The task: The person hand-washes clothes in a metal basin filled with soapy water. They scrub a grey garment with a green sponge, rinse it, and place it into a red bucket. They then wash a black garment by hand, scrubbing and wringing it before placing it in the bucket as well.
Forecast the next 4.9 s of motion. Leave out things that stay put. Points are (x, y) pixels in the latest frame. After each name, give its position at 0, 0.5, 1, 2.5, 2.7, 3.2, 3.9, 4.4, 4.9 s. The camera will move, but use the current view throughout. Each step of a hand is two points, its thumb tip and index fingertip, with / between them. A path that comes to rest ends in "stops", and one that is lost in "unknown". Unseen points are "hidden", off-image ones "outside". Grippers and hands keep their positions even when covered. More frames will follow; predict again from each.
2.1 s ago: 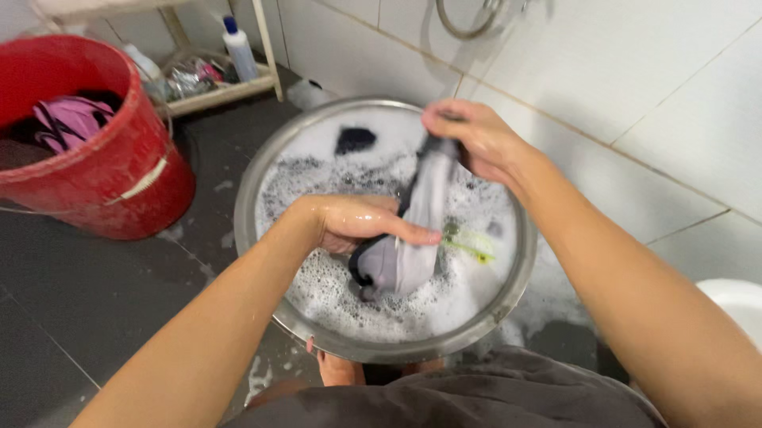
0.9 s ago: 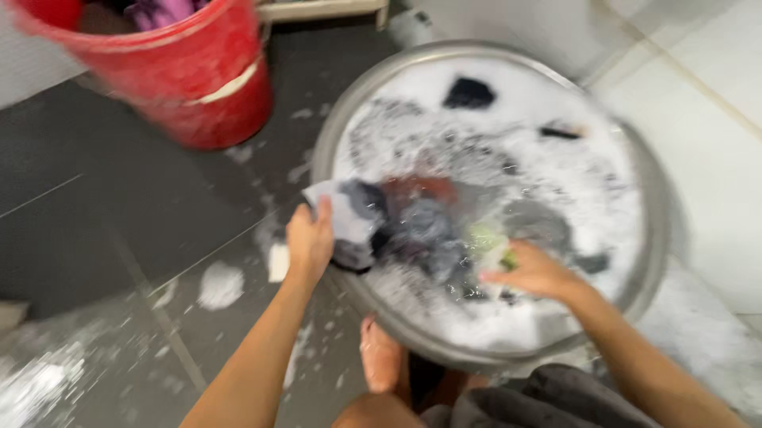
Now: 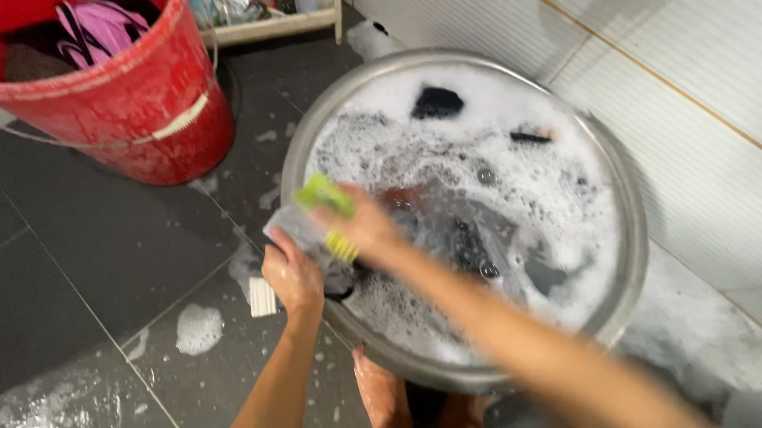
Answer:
light grey garment with black trim: (304, 240) (309, 231) (300, 229) (311, 233) (309, 231) (319, 229) (307, 227) (309, 233) (416, 208)
green scrub brush: (329, 214) (341, 195) (324, 226) (346, 208) (347, 223) (362, 192) (328, 213) (433, 172) (540, 127)
left hand: (277, 228)/(297, 256) (291, 222)/(293, 246) (289, 224)/(300, 246) (280, 221)/(291, 240) (279, 221)/(287, 237) (283, 221)/(293, 238) (282, 221)/(292, 240) (256, 203)/(260, 217) (389, 184)/(415, 196)
right hand: (317, 214)/(338, 188) (331, 219)/(360, 186) (313, 250)/(334, 215) (339, 228)/(365, 197) (346, 248)/(362, 208) (356, 209)/(380, 183) (322, 235)/(347, 207) (415, 176)/(445, 158) (534, 114)/(518, 134)

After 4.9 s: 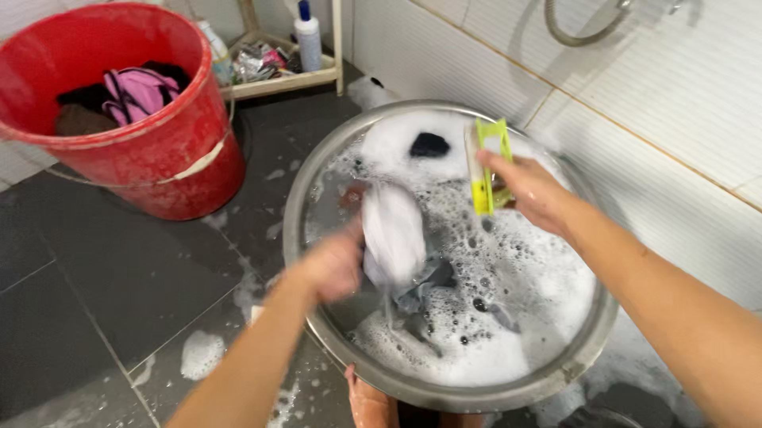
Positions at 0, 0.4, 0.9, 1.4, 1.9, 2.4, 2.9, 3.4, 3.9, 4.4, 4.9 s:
light grey garment with black trim: (393, 238) (429, 285) (552, 71) (551, 119) (543, 129) (553, 138) (531, 192) (505, 153) (76, 17) hidden hidden
green scrub brush: (488, 164) (491, 268) (574, 273) stops
left hand: (367, 218)/(392, 227) (456, 333)/(447, 282) (558, 18)/(565, 31) (538, 165)/(526, 166) (548, 87)/(499, 60) (573, 116)/(538, 126) (533, 154)/(537, 175) (498, 119)/(511, 146) (128, 59)/outside (346, 365)/(308, 258) (435, 386)/(420, 329)
right hand: (481, 155)/(475, 171) (477, 269)/(490, 265) (504, 171)/(505, 154) (592, 65)/(576, 22) (561, 142)/(522, 146) (587, 124)/(539, 142) (552, 130)/(549, 156) (540, 120)/(541, 117) (517, 143)/(543, 87) (493, 265)/(512, 208) (456, 387)/(459, 344)

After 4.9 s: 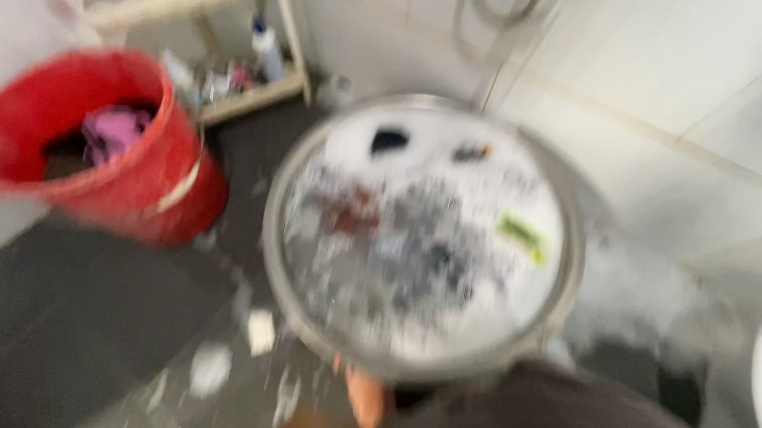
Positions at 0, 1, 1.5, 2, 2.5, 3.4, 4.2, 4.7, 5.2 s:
dark grey garment: (411, 264) (383, 275) (413, 215) (447, 221) (400, 272) (473, 168) (456, 207) (454, 197) (479, 209)
left hand: (391, 392)/(378, 340) (365, 278)/(354, 255) (397, 207)/(403, 169) (428, 221)/(427, 199) (387, 274)/(377, 267) (426, 154)/(425, 167) (457, 159)/(459, 149) (445, 184)/(468, 197) (423, 186)/(430, 193)
right hand: (419, 390)/(422, 350) (406, 277)/(406, 266) (413, 178)/(416, 169) (455, 157)/(443, 173) (395, 266)/(393, 258) (474, 128)/(464, 99) (450, 164)/(439, 162) (444, 150)/(414, 130) (557, 140)/(538, 147)

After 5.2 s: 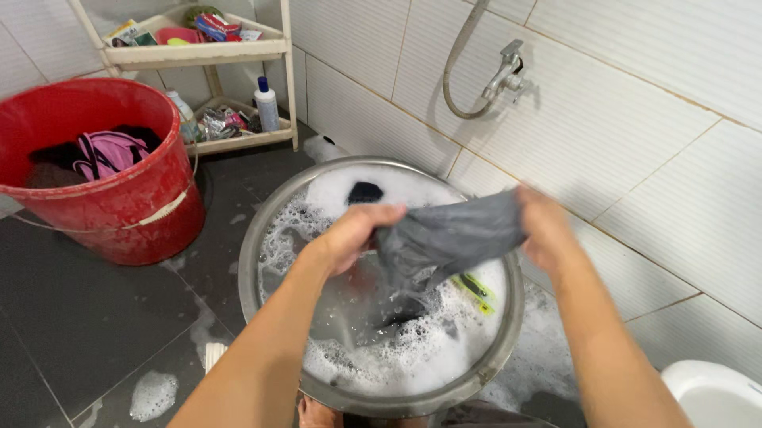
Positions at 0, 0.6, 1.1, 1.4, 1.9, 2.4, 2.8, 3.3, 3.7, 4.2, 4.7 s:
dark grey garment: (450, 238) (422, 193) (413, 202) (419, 210) (465, 243) (493, 223) (419, 219) (426, 248) (427, 242) (422, 187) (455, 229)
left hand: (406, 211)/(411, 219) (401, 176)/(422, 187) (402, 185)/(419, 188) (413, 183)/(426, 196) (429, 239)/(423, 238) (426, 259)/(424, 265) (413, 175)/(432, 191) (408, 182)/(427, 197) (441, 167)/(445, 200) (435, 156)/(419, 127) (427, 198)/(418, 185)
right hand: (515, 190)/(501, 193) (395, 185)/(405, 207) (399, 201)/(408, 228) (413, 198)/(415, 226) (485, 186)/(463, 180) (566, 144)/(550, 136) (405, 212)/(407, 217) (419, 175)/(416, 207) (462, 206)/(463, 211) (416, 238)/(418, 229) (498, 153)/(474, 166)

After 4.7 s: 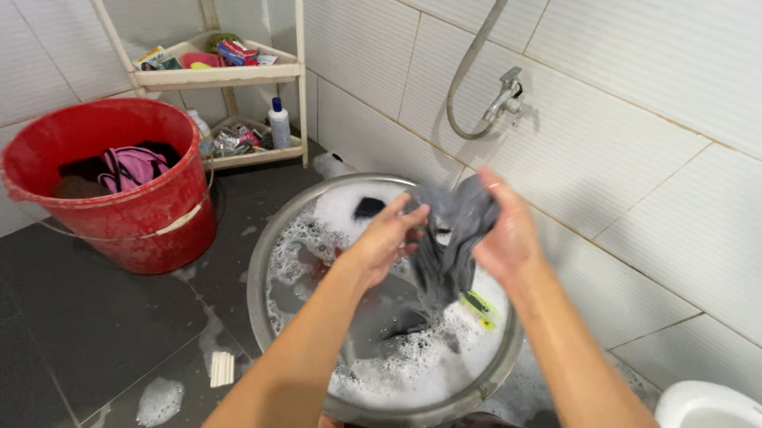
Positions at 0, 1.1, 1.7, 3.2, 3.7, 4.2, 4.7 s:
dark grey garment: (450, 238) (403, 266) (414, 272) (433, 241) (428, 291) (383, 314) (405, 240)
left hand: (424, 208)/(416, 196) (408, 209)/(430, 221) (411, 227)/(432, 232) (419, 204)/(436, 215) (413, 200)/(425, 221) (350, 343)/(350, 332) (421, 280)/(421, 271)
right hand: (490, 167)/(468, 179) (392, 205)/(408, 238) (404, 196)/(413, 228) (453, 209)/(439, 220) (439, 240)/(428, 254) (403, 340)/(404, 343) (404, 222)/(396, 225)

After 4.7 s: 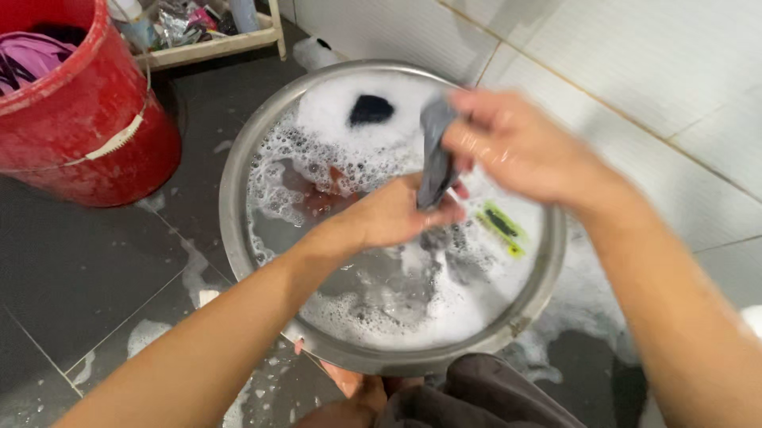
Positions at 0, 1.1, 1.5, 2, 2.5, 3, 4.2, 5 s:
dark grey garment: (437, 160) (468, 146) (399, 167) (381, 223) (464, 75) (449, 94) (465, 106) (472, 163)
left hand: (456, 218)/(453, 204) (451, 145)/(443, 188) (376, 155)/(412, 175) (341, 232)/(337, 206) (461, 129)/(457, 130) (420, 61)/(459, 89) (551, 132)/(530, 78) (456, 107)/(456, 161)
right hand: (442, 132)/(428, 138) (498, 105)/(471, 150) (400, 153)/(412, 193) (404, 244)/(407, 245) outside/(489, 8) (501, 20)/(487, 98) (524, 70)/(471, 81) (494, 88)/(486, 134)

